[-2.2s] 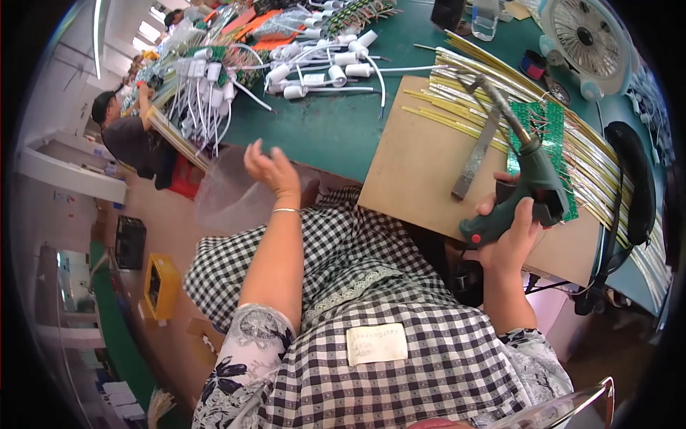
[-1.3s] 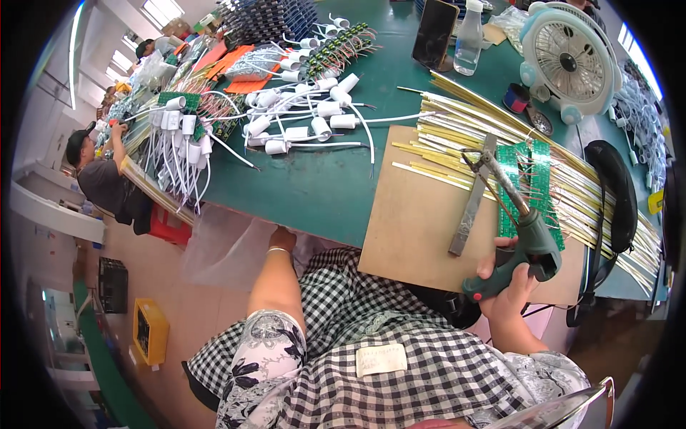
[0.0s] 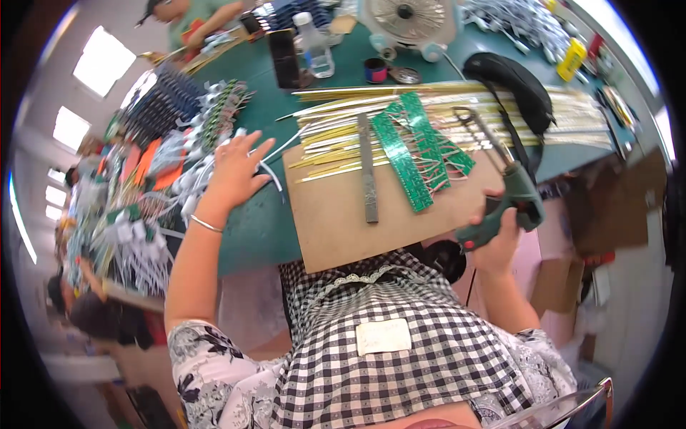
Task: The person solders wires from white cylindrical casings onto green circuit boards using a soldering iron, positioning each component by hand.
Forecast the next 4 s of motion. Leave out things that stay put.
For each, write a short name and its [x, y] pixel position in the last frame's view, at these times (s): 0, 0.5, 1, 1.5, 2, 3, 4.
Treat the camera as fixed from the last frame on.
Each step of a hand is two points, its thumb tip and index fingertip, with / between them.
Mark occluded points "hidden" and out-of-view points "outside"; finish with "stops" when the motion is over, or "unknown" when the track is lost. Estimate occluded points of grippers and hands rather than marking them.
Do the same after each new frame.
green soldering gun: [517, 184] [544, 209] [545, 209] [512, 183] [534, 165] [535, 177] [503, 161]
green circuit board strip: [401, 161] [440, 167] [396, 163] [344, 232] [367, 234] stops
flat metal file: [368, 168] [368, 168] [368, 168] [368, 168] [408, 175] [390, 194] [422, 193]
white cylindrical casing with cable: hidden [228, 191] [228, 191] [228, 191] [228, 191] [228, 191] [326, 216]
left hand: [261, 173]/[269, 143] [430, 170]/[439, 173] [383, 171]/[411, 159] [351, 244]/[369, 227] [400, 186]/[413, 183] [384, 198]/[395, 195] [343, 229]/[336, 198]
right hand: [511, 208]/[497, 191] [541, 228]/[534, 212] [540, 228]/[530, 213] [513, 210]/[501, 195] [533, 193]/[516, 176] [534, 207]/[522, 190] [510, 195]/[494, 174]

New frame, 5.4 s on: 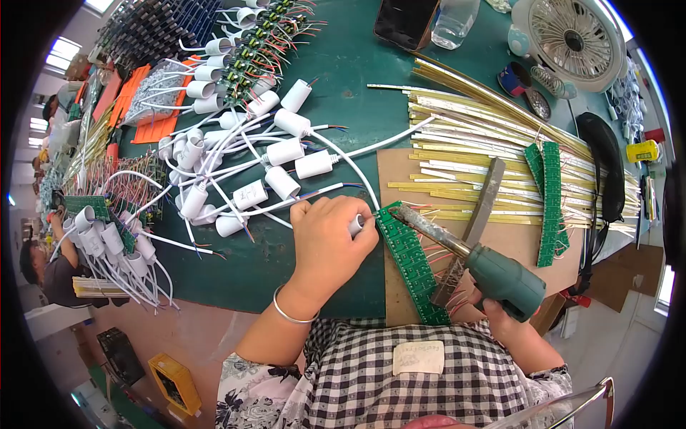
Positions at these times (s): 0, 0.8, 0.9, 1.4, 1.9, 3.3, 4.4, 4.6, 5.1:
green soldering gun: [488, 268] [472, 269] [486, 269] [499, 264] [500, 259] [470, 267] [533, 290] [534, 298] [529, 291]
white cylindrical casing with cable: [355, 224] [359, 224] [359, 224] [359, 227] [362, 229] [363, 222] [339, 208] [353, 206] [352, 214]
white cylindrical casing with cable: [229, 225] [229, 225] [229, 225] [229, 225] [229, 225] [229, 225] [229, 225] [232, 248] [236, 302]
left hand: [367, 223]/[362, 223] [368, 222]/[364, 226] [368, 222]/[364, 226] [370, 222]/[364, 225] [369, 228]/[366, 220] [367, 220]/[365, 219] [319, 222]/[314, 210] [327, 224]/[323, 219] [325, 216]/[319, 212]
right hand: [474, 304]/[473, 281] [463, 304]/[463, 285] [468, 306]/[470, 280] [495, 305]/[484, 264] [495, 301]/[491, 257] [464, 300]/[462, 283] [523, 322]/[517, 291] [518, 331]/[521, 299] [521, 323]/[520, 288]

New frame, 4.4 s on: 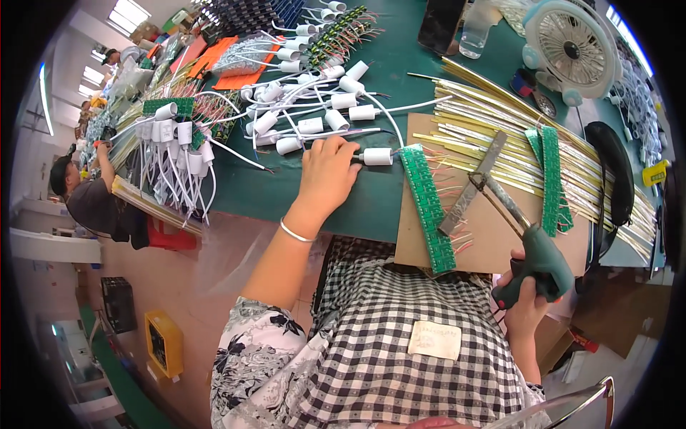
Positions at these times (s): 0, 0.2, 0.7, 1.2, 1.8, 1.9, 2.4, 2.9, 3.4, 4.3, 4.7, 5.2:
green soldering gun: [538, 245] [540, 254] [534, 241] [528, 215] [527, 227] [509, 229] [464, 205] [449, 208] [464, 199] [510, 220] [496, 243] [483, 239]
white cylindrical casing with cable: [288, 145] [290, 149] [273, 203] [267, 188] [396, 224] [407, 228] [427, 252] [419, 250] [408, 236] [390, 164] [395, 164] [395, 166]
left hand: [358, 166]/[356, 152] [364, 164]/[363, 155] [364, 158]/[361, 153] [275, 195]/[257, 178] [401, 234]/[400, 211] [411, 240]/[409, 225] [429, 253]/[431, 245] [425, 252]/[426, 244] [414, 233]/[414, 232] [392, 169]/[392, 167] [401, 173]/[400, 172] [401, 176]/[400, 173]
right hand: [529, 274]/[523, 251] [526, 285]/[528, 260] [528, 271]/[526, 245] [523, 248]/[521, 223] [524, 258]/[494, 244] [492, 258]/[477, 250] [444, 252]/[448, 238] [439, 248]/[445, 232] [444, 243]/[445, 223] [484, 256]/[484, 226] [484, 268]/[482, 248] [469, 264]/[467, 251]

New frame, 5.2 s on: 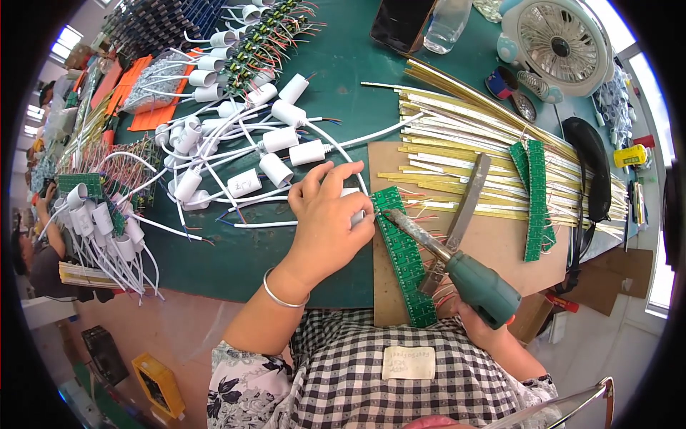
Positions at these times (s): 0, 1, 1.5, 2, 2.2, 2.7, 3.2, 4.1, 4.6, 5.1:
green soldering gun: [466, 275] [465, 271] [461, 272] [472, 268] [489, 256] [521, 216] [510, 201] [528, 212] [493, 179] [511, 202]
white cylindrical casing with cable: [357, 218] [358, 216] [360, 217] [361, 218] [361, 213] [366, 210] [334, 256] stops
left hand: [364, 221]/[363, 218] [364, 221]/[362, 218] [364, 220]/[361, 220] [364, 221]/[362, 220] [363, 217]/[360, 216] [377, 210]/[371, 206] [345, 281]/[338, 277] [316, 319]/[313, 309] [280, 317]/[279, 311] [345, 322]/[343, 309]
right hand: [453, 304]/[450, 291] [453, 301]/[449, 289] [453, 302]/[449, 289] [460, 302]/[457, 279] [469, 294]/[469, 263] [516, 247]/[505, 221] [507, 227]/[496, 201] [527, 245]/[507, 223] [498, 217]/[476, 203] [511, 230]/[493, 206]

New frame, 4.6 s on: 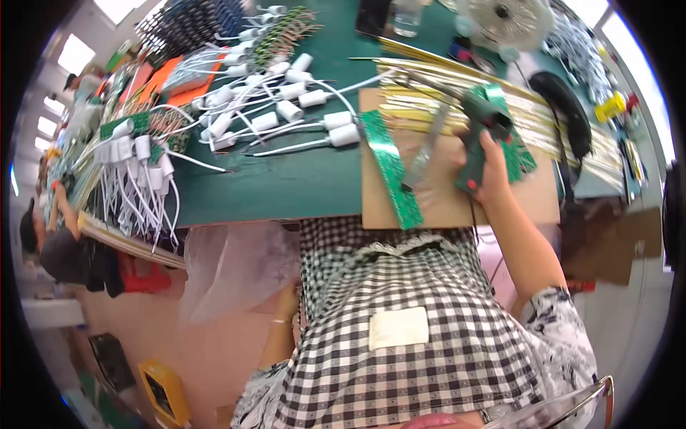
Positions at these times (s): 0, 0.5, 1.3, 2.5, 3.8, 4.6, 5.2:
green soldering gun: [479, 109] [499, 127] [513, 139] [487, 173] [448, 174] [470, 181] [487, 187]
white cylindrical casing with cable: [289, 110] [289, 110] [303, 110] [402, 227] [400, 228] [421, 236] [367, 201]
left hand: [298, 294]/[298, 289] [369, 245]/[367, 226] [318, 140]/[325, 129] [415, 224]/[415, 219] [422, 230]/[419, 223] [430, 244]/[428, 234] [369, 207]/[368, 203]
right hand: [490, 137]/[471, 135] [504, 147]/[486, 136] [518, 163]/[499, 149] [465, 225]/[462, 206] [433, 227]/[434, 216] [440, 236]/[444, 230] [468, 234]/[464, 222]

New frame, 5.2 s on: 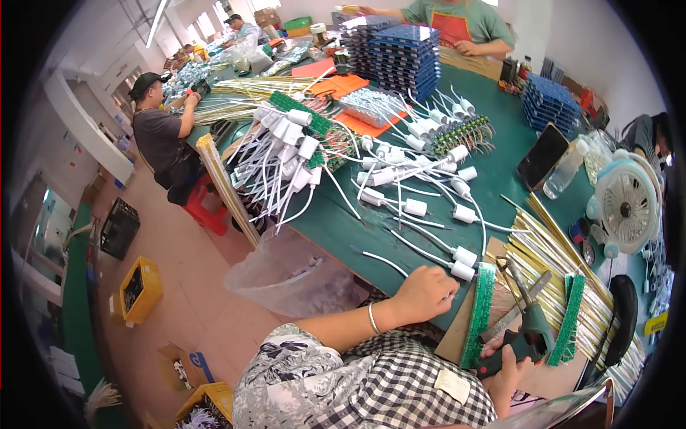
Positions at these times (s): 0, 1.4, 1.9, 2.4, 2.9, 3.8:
green soldering gun: [534, 320] [505, 363] [501, 361] [498, 356] [502, 355] [504, 356]
white cylindrical casing with cable: [448, 293] [489, 268] stops
left hand: [449, 298]/[450, 295] [467, 286]/[467, 285] [466, 286]/[467, 284] unknown
right hand: [505, 347]/[506, 338] [486, 381]/[493, 368] [482, 382]/[491, 368] [484, 378]/[491, 364] stops

